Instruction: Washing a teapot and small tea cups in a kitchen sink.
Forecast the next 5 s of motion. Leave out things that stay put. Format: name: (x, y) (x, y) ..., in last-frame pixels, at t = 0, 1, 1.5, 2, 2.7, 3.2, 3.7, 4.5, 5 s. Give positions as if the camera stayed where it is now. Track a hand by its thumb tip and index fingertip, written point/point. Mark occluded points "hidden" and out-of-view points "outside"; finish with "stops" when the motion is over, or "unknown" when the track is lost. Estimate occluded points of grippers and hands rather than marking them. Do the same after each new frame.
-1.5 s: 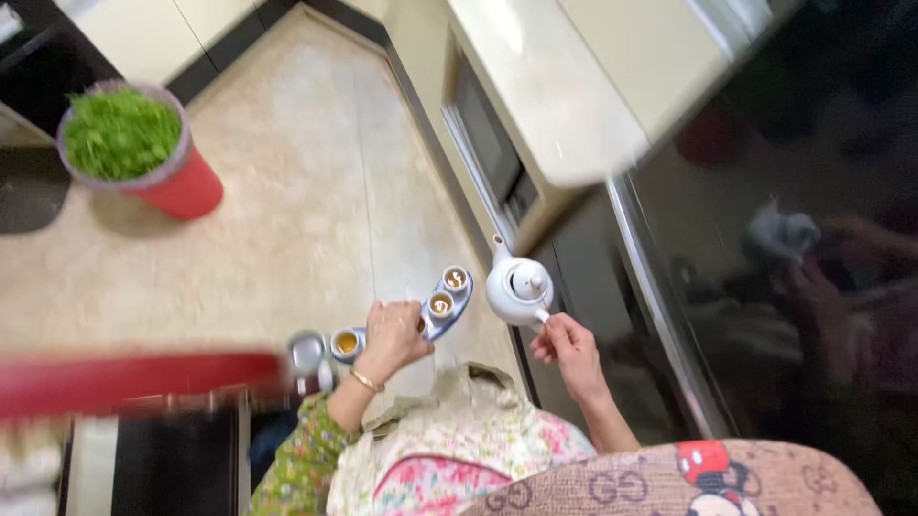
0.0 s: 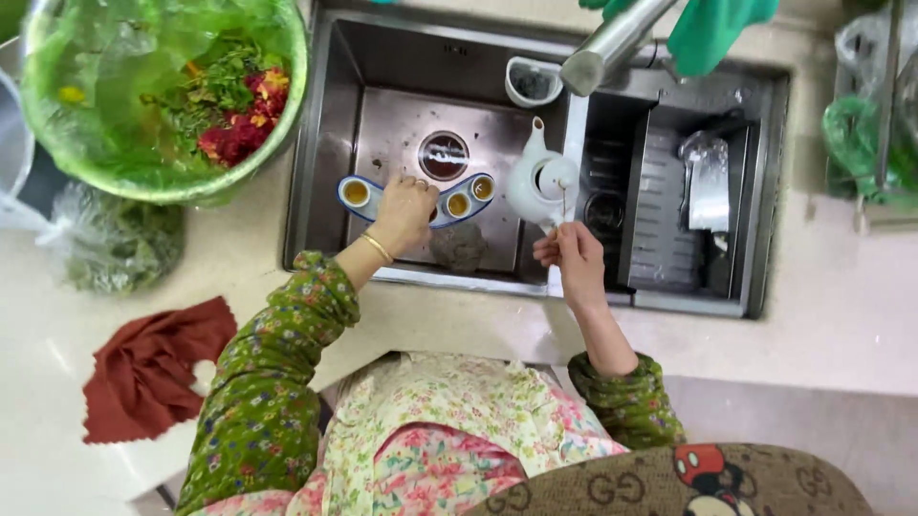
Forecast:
white porcelain teapot: (542, 186) (427, 180) (393, 216) (402, 224) (408, 219) (408, 217) (406, 214) (416, 213) (584, 219)
white teapot lid: (555, 178) (432, 181) (385, 229) (393, 233) (402, 221) (404, 219) (403, 219) (415, 215) (606, 208)
curved blue and white tray: (417, 214) (393, 230) stops
small blue and white tea cup: (458, 205) (421, 232) stops
small blue and white tea cup: (482, 188) (443, 228) stops
metal drain strainer basket: (443, 155) (443, 155) (443, 155) (439, 155) (305, 62) (193, 54) (408, 98) (424, 154) (424, 154)
left hand: (424, 221)/(429, 205) (415, 169)/(409, 174) (366, 190)/(380, 197) (377, 198)/(395, 208) (380, 191)/(395, 190) (382, 188)/(403, 197) (382, 191)/(399, 194) (386, 185)/(410, 189) (222, 233)/(189, 208)
right hand: (565, 227)/(551, 238) (451, 202)/(448, 216) (450, 196)/(446, 185) (452, 182)/(447, 173) (373, 104)/(343, 92) (233, 40)/(217, 46) (436, 70)/(432, 82) (424, 208)/(419, 192) (607, 223)/(581, 209)

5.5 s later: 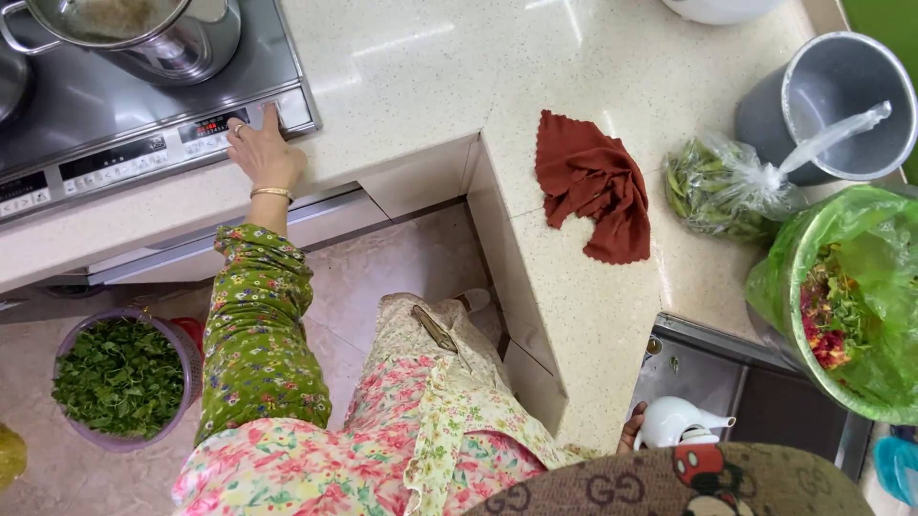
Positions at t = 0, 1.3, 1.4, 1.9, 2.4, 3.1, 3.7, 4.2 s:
white porcelain teapot: (671, 426) (784, 302) (787, 257) (722, 112) (716, 113) (760, 95) (744, 303) (751, 381)
white teapot lid: (696, 437) (799, 277) (793, 238) (653, 190) (663, 208) (666, 213) (682, 328) (703, 386)
left hand: (287, 153)/(270, 104) (804, 300)/(817, 243) (806, 259)/(816, 198) (661, 190)/(675, 164) (664, 205)/(669, 192) (673, 205)/(680, 193) (734, 295)/(723, 289) (756, 382)/(725, 378)
right hand: outside/(676, 481) (817, 340)/(764, 282) (834, 286)/(758, 226) (677, 133)/(769, 73) (676, 131)/(757, 81) (727, 115)/(807, 64) (793, 334)/(761, 295) (822, 432)/(863, 443)

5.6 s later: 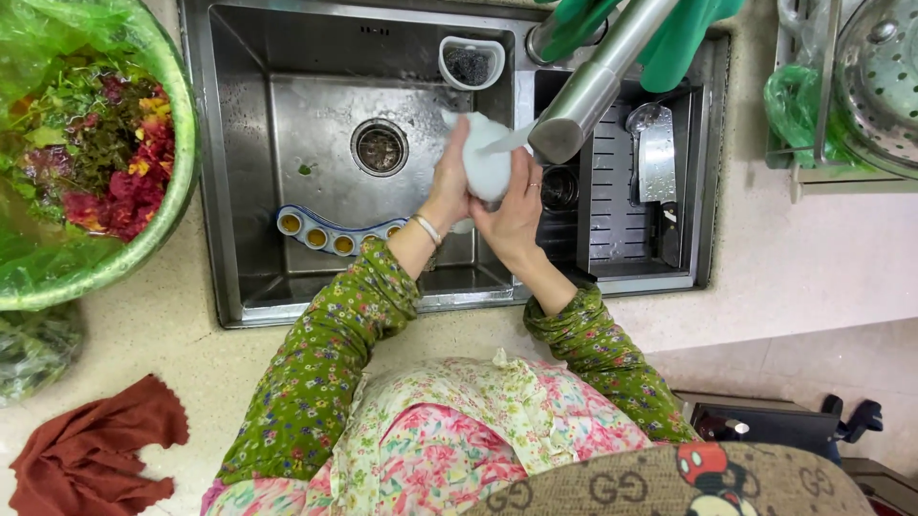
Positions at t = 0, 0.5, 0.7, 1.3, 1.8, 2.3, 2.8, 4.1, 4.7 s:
white porcelain teapot: (486, 158) (469, 156) (469, 145) (458, 174) (445, 160) (459, 144) (483, 132) (508, 134) (504, 143)
white teapot lid: hidden (450, 205) (447, 212) (440, 233) (432, 211) (445, 213) (462, 184) (463, 200) (450, 161)
left hand: (457, 120)/(489, 128) (422, 124)/(459, 126) (402, 159)/(395, 126) (424, 139)/(437, 135) (409, 153)/(433, 159) (433, 130)/(440, 125) (457, 159)/(477, 155) (456, 181)/(468, 186) (458, 162)/(448, 141)
right hand: (474, 199)/(525, 146) (472, 186)/(477, 156) (471, 184)/(486, 146) (477, 173)/(453, 177) (464, 170)/(446, 168) (460, 184)/(473, 137) (465, 178)/(510, 134) (507, 173)/(532, 157) (484, 180)/(538, 140)

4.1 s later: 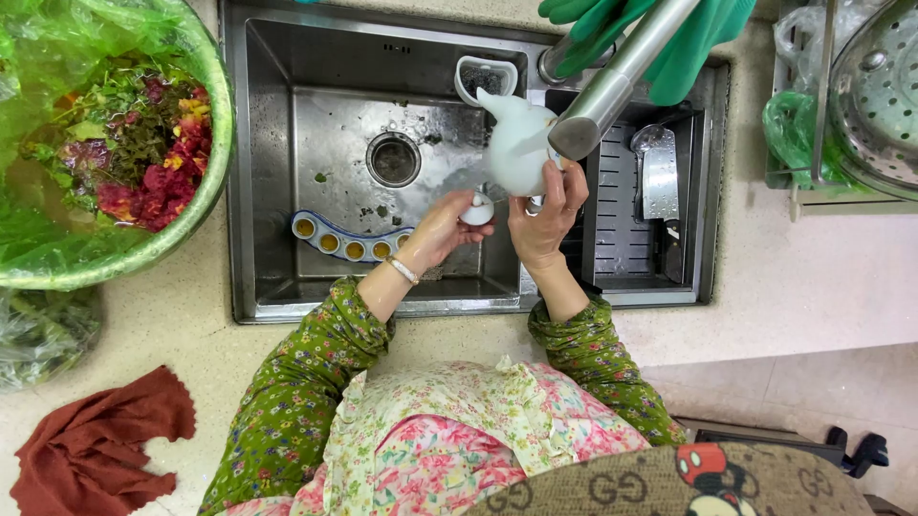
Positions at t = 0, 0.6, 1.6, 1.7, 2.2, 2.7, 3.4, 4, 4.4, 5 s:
white porcelain teapot: (522, 148) (517, 157) (563, 209) (559, 212) (537, 220) (632, 170) (623, 178) stops
white teapot lid: (476, 209) (465, 171) (492, 241) (496, 239) (539, 215) (645, 169) (634, 177) stops
curved blue and white tray: (354, 248) (354, 248) (354, 248) (354, 248) (354, 248) (354, 248) (354, 248) (354, 248) (354, 248) (389, 169)
small blue and white tea cup: (304, 226) (304, 226) (304, 226) (304, 226) (304, 226) (304, 226) (304, 226) (304, 224) (311, 187) (299, 193)
small blue and white tea cup: (354, 249) (354, 249) (354, 249) (354, 249) (354, 249) hidden hidden (350, 244) (353, 216) (347, 214)
small blue and white tea cup: (382, 249) (382, 249) (382, 249) (382, 249) (382, 249) (382, 249) (382, 249) (386, 225) (431, 182) hidden
left hand: (469, 192)/(480, 198) (473, 174)/(463, 153) (495, 260)/(482, 225) (499, 256)/(489, 222) (546, 221)/(550, 207) (527, 149)/(528, 118) (350, 230)/(342, 206) (345, 244)/(330, 218) (345, 214)/(335, 184) (344, 213)/(323, 187)
right hand: (519, 185)/(545, 168) (497, 190)/(550, 155) (532, 245)/(601, 222) (536, 248)/(600, 222) (545, 247)/(548, 228) (636, 193)/(634, 186) (451, 207)/(449, 185) (391, 234)/(379, 214) (431, 187)/(439, 157) (416, 213)/(403, 178)

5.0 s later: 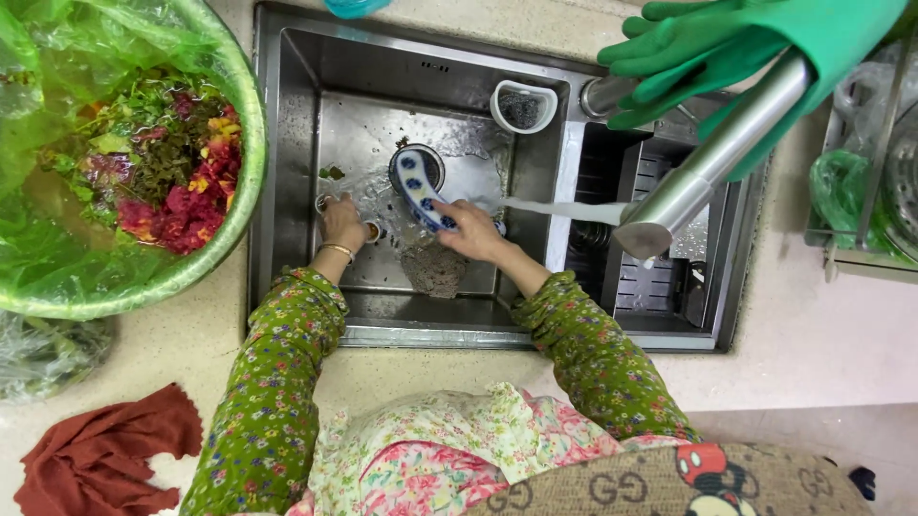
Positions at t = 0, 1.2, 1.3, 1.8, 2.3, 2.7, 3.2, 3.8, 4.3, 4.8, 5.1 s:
curved blue and white tray: (419, 192) (399, 176) (397, 183) (473, 200) (474, 214) (484, 214) (482, 215) (487, 213) (478, 208) (501, 195) (500, 214)
small blue and white tea cup: (324, 205) hidden hidden (353, 225) stops
small blue and white tea cup: (372, 231) (382, 263) stops
grey mesh dish scrubber: (433, 267) (434, 272) (433, 275) (470, 190) (514, 146) (520, 147) (534, 137) (531, 136) (503, 270) (481, 261) (481, 261)
left hand: (367, 228)/(348, 200) (366, 152)/(393, 142) (364, 155)/(393, 146) (447, 169)/(476, 174) (461, 177)/(482, 191) (474, 176)/(493, 194) (470, 179)/(484, 188) (476, 172)/(492, 192) (461, 168)/(491, 181) (470, 166)/(479, 156) (444, 183)/(441, 169)
right hand: (443, 239)/(432, 202) (451, 286)/(424, 266) (442, 289)/(427, 273) (473, 212)/(489, 192) (514, 180)/(536, 162) (524, 186)/(548, 160) (528, 173)/(541, 158) (528, 180)/(548, 159) (504, 267)/(509, 254) (506, 170)/(501, 142) (493, 220)/(518, 165)

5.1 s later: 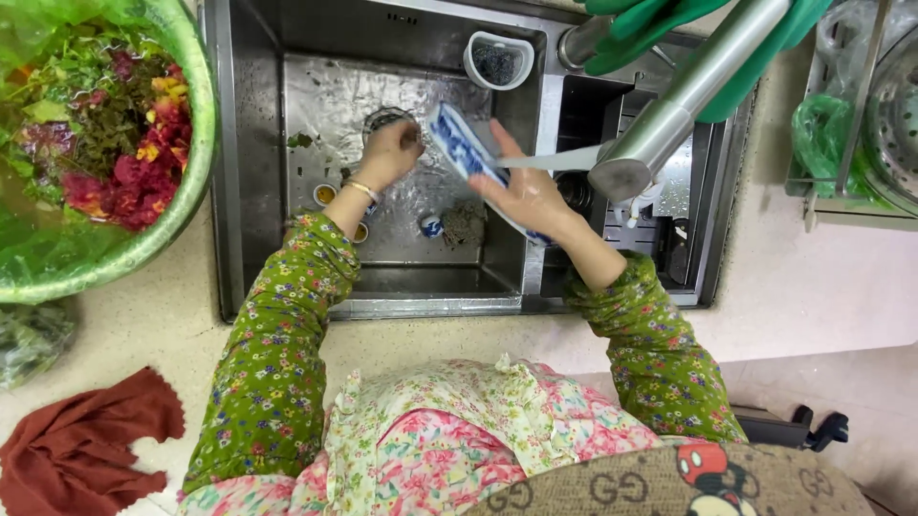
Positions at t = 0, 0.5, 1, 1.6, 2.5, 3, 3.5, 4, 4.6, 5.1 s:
curved blue and white tray: (480, 169) (568, 232) (592, 248) stops
small blue and white tea cup: (369, 208) (426, 183) (503, 150) (481, 169) (499, 165) (502, 193) (635, 245) (638, 257) stops
small blue and white tea cup: (432, 226) (432, 226) (432, 226) (432, 226) hidden hidden (463, 190) (511, 171) (505, 186) (488, 171)
left hand: (422, 145)/(418, 131) (384, 200)/(387, 194) (495, 160)/(497, 136) (462, 119)/(477, 147) (472, 134)/(490, 166) (468, 219)/(468, 208) (471, 196)/(472, 185) (498, 135)/(515, 145) (494, 135)/(491, 174) (456, 131)/(456, 179)
right hand: (474, 177)/(497, 118) (548, 254)/(573, 212) (511, 167)/(511, 154) (489, 168)/(485, 175) (495, 180)/(494, 181) (496, 166)/(486, 171) (604, 246)/(632, 227) (502, 185)/(503, 176) (501, 205)/(498, 190) (487, 162)/(491, 176)

